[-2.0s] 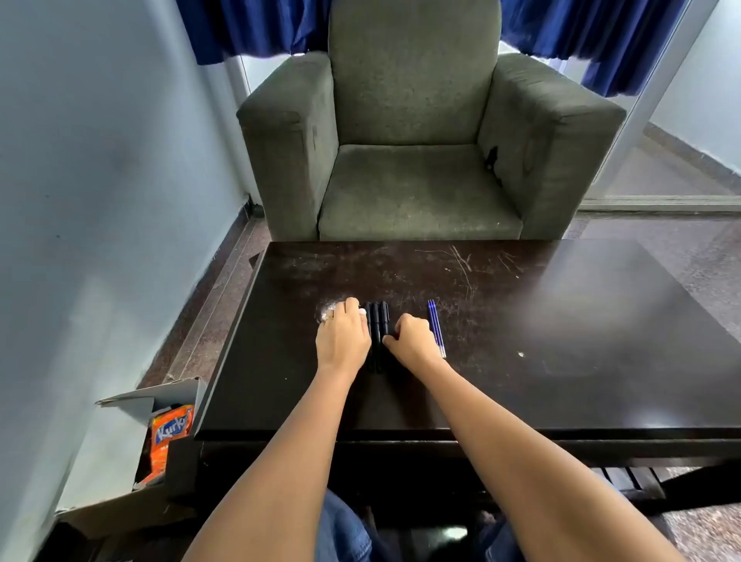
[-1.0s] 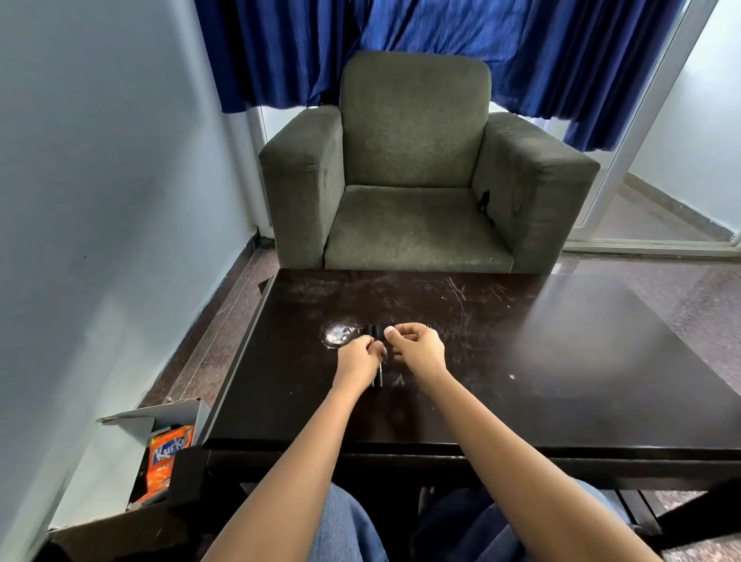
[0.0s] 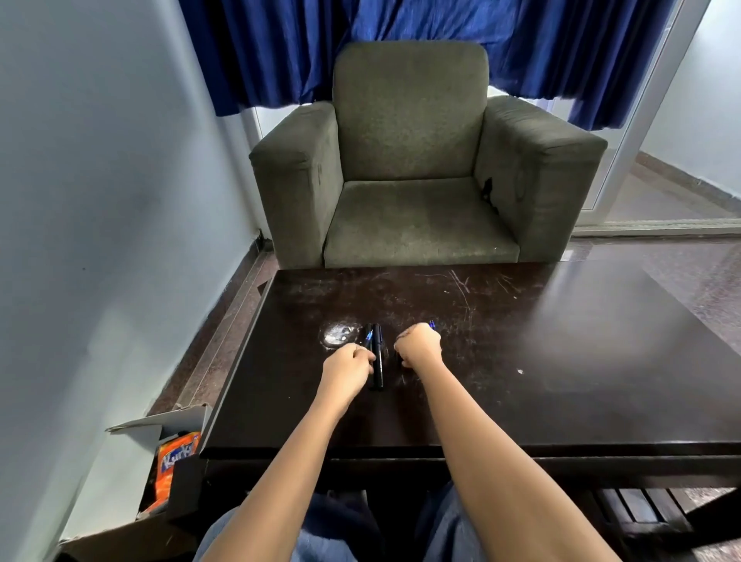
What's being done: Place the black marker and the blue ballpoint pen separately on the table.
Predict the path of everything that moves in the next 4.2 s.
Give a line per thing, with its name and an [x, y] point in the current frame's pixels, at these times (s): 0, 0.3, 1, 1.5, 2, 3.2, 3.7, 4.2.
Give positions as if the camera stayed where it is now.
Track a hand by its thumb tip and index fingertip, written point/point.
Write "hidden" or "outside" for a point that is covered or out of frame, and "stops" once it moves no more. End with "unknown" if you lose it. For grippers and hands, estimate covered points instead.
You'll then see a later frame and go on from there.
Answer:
black pen barrel: [361, 348] [356, 339] [352, 338] [358, 335] [371, 330] [383, 321] stops
black pen cap: [392, 347] [392, 353] [392, 368] stops
blue-tipped pen grip section: [368, 333] [360, 325] [357, 317] [363, 312] [375, 304] [389, 299] [390, 299] [391, 305]
left hand: [356, 349]/[373, 356] [352, 342]/[370, 343] [352, 327]/[368, 342] [358, 323]/[374, 338] [372, 314]/[391, 335] [383, 316]/[402, 326] [383, 316]/[403, 328] [382, 321]/[399, 332]
right hand: [402, 343]/[399, 342] [393, 359]/[397, 363] [345, 321]/[351, 331] [360, 321]/[354, 322] [370, 311]/[365, 319] [385, 303]/[381, 301] [381, 300]/[382, 304] [378, 313]/[378, 312]

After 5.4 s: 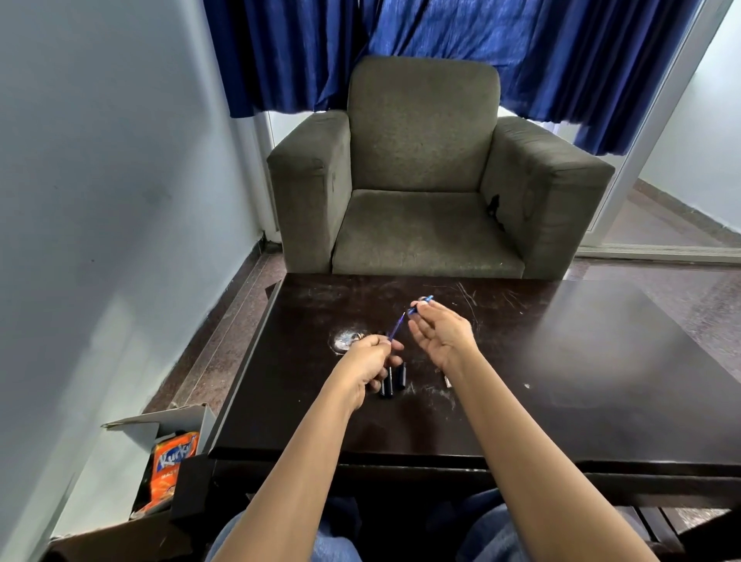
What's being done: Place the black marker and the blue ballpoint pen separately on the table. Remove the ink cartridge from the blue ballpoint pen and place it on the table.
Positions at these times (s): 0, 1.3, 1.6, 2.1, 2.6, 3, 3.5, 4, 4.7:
black pen barrel: [383, 345] [371, 341] [366, 338] [369, 337] stops
blue-tipped pen grip section: [420, 305] [409, 375] stops
blue ink refill: [397, 324] [376, 312] [397, 287] [370, 308] [377, 309] [389, 314] stops
blue ink refill: hidden hidden [446, 359] [446, 359] [446, 359] [446, 359] [449, 359] [455, 327] [405, 297]
left hand: [382, 342]/[399, 348] [374, 341]/[389, 342] [366, 344]/[379, 340] [368, 341]/[382, 337] [370, 343]/[382, 338] [367, 344]/[380, 344] [369, 348]/[380, 346] [368, 340]/[388, 346] [371, 336]/[390, 339]
right hand: [415, 308]/[416, 302] [379, 320]/[378, 324] [402, 280]/[394, 283] [387, 309]/[383, 310] [395, 305]/[389, 300] [438, 343]/[452, 341] [441, 365]/[453, 363] [447, 329]/[457, 337] [406, 299]/[396, 300]

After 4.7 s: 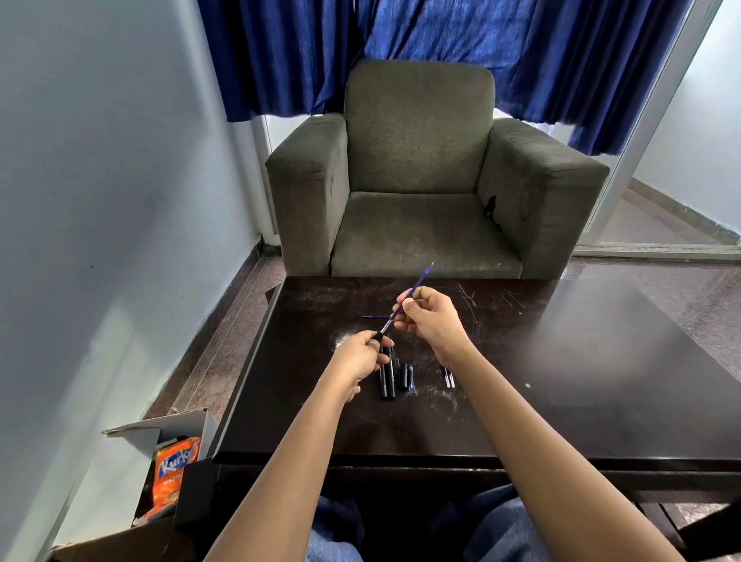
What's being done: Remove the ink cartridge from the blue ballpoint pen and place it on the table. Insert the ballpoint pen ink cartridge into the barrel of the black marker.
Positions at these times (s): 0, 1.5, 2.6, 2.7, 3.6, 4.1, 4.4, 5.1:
black pen barrel: [376, 338] [375, 330] [377, 329] [377, 329] [379, 335] [391, 356] [389, 367] [392, 344]
blue-tipped pen grip section: [411, 377] hidden [416, 286] [416, 286] [418, 292] [421, 328] [415, 340] [408, 325]
blue ink refill: [406, 299] [388, 311] [394, 311] [394, 311] [397, 315] [406, 342] hidden hidden
left hand: [373, 338]/[392, 341] [371, 329]/[394, 329] [371, 327]/[390, 331] [370, 327]/[389, 331] [376, 322]/[392, 341] [384, 348]/[395, 355] [380, 353]/[405, 377] [388, 340]/[392, 352]
right hand: [407, 300]/[397, 302] [413, 377]/[411, 363] [415, 290]/[422, 277] [414, 291]/[422, 278] [413, 296]/[421, 280] [418, 331]/[419, 321] [407, 344]/[413, 336] [402, 327]/[404, 322]

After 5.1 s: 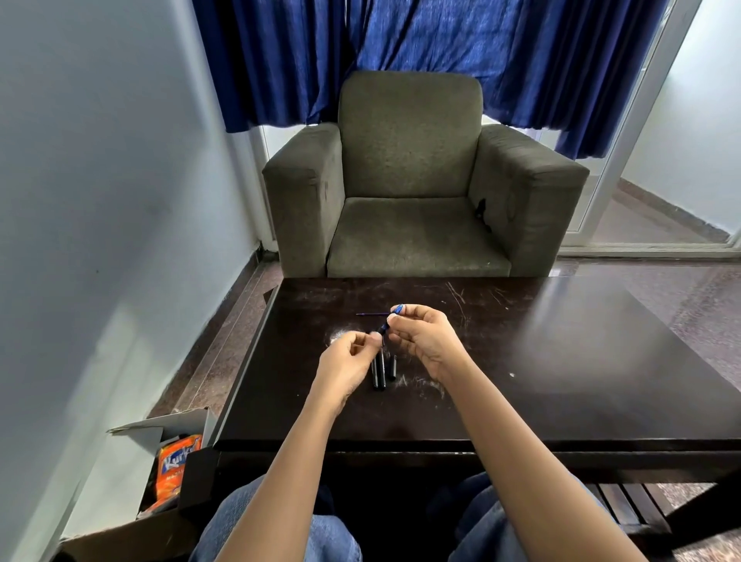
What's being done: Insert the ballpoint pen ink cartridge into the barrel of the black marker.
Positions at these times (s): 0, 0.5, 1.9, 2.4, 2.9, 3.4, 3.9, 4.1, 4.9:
black pen cap: [391, 367] [391, 367] [391, 367] [391, 367] [391, 367] [391, 367] [391, 368] [391, 358] [391, 309]
blue-tipped pen grip section: [393, 315] [396, 312] [395, 314] [395, 314] [394, 315] [376, 318] [381, 322] stops
left hand: [375, 330]/[379, 341] [368, 324]/[386, 344] [375, 326]/[376, 329] [373, 327]/[385, 341] [374, 331]/[390, 343] [354, 336]/[370, 347] [358, 339]/[373, 348] [360, 339]/[374, 349] [364, 337]/[378, 347]
right hand: [388, 318]/[390, 313] [391, 315]/[388, 310] [382, 316]/[389, 319] [381, 313]/[390, 320] [386, 322]/[378, 314] [408, 357]/[397, 336] [391, 372]/[392, 366] [405, 377]/[400, 369] [391, 310]/[394, 293]

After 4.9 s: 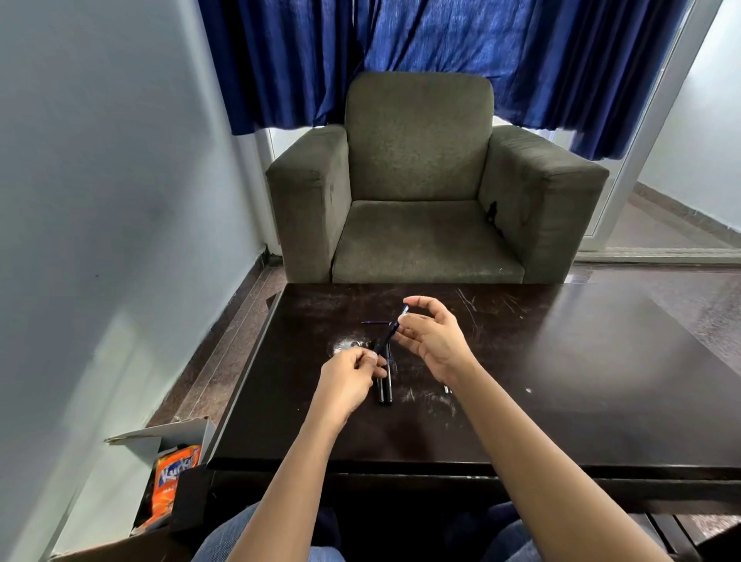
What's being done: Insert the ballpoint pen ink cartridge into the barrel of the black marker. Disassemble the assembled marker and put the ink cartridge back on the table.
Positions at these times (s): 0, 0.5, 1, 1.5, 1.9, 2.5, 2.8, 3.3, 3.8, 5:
black pen barrel: [379, 345] [360, 351] [380, 353] [360, 351] [411, 355] [407, 370] stops
black pen cap: [398, 320] [384, 329] [380, 323] [354, 313] [402, 325] [411, 346] stops
black pen barrel: [388, 384] [388, 384] [388, 384] [388, 384] [388, 384] [388, 384] [388, 384] [387, 374] [390, 364] [366, 353]
left hand: [369, 349]/[384, 360] [366, 346]/[378, 357] [368, 345]/[384, 355] [358, 336]/[362, 341] [369, 342]/[370, 343] [366, 347]/[369, 346] [366, 345]/[369, 347] [365, 346]/[366, 345] [364, 345]/[364, 347] [366, 352]/[372, 367]
right hand: [399, 321]/[402, 302] [371, 337]/[384, 316] [377, 332]/[381, 307] [358, 387]/[369, 370] [404, 376]/[413, 367] [421, 387]/[423, 379] [422, 385]/[424, 377] [393, 386]/[384, 374] [401, 389]/[390, 383] [368, 337]/[375, 349]

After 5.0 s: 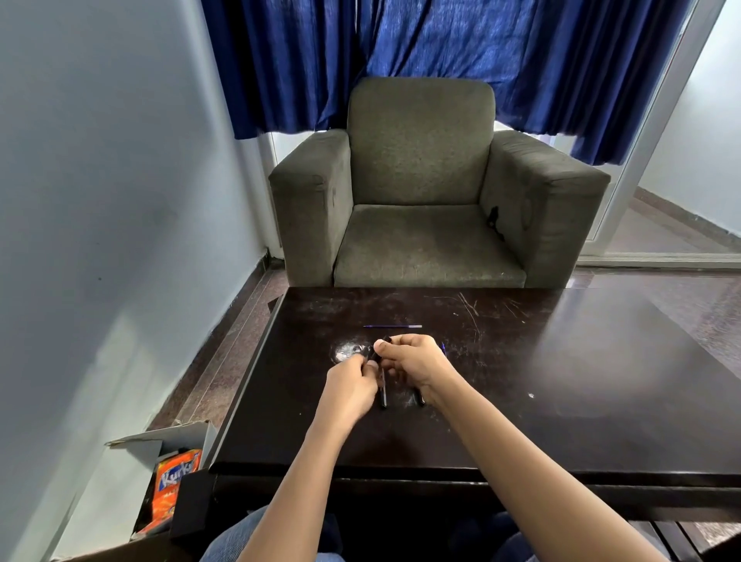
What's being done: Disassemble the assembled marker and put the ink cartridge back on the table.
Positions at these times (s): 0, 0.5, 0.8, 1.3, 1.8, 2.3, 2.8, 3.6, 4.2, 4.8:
black pen cap: [383, 345] [385, 336] [423, 331] [400, 388] stops
blue-tipped pen grip section: hidden hidden [376, 348] [375, 348] [381, 342] [387, 335] [376, 327] [378, 335] [377, 336] [409, 315]
left hand: [369, 356]/[375, 372] [379, 347]/[377, 365] [363, 360]/[379, 370] [362, 353]/[375, 358] [370, 352]/[371, 350] [375, 349]/[387, 374] [363, 342]/[382, 363] [365, 346]/[381, 362] [365, 348]/[380, 361] [365, 353]/[384, 362]
right hand: [371, 342]/[378, 353] [381, 337]/[377, 338] [418, 334]/[417, 328] [413, 392]/[403, 386] [370, 330]/[391, 368] [369, 336]/[379, 372] [367, 328]/[375, 352] [369, 343]/[366, 334] [365, 342]/[364, 341] [404, 318]/[405, 310]

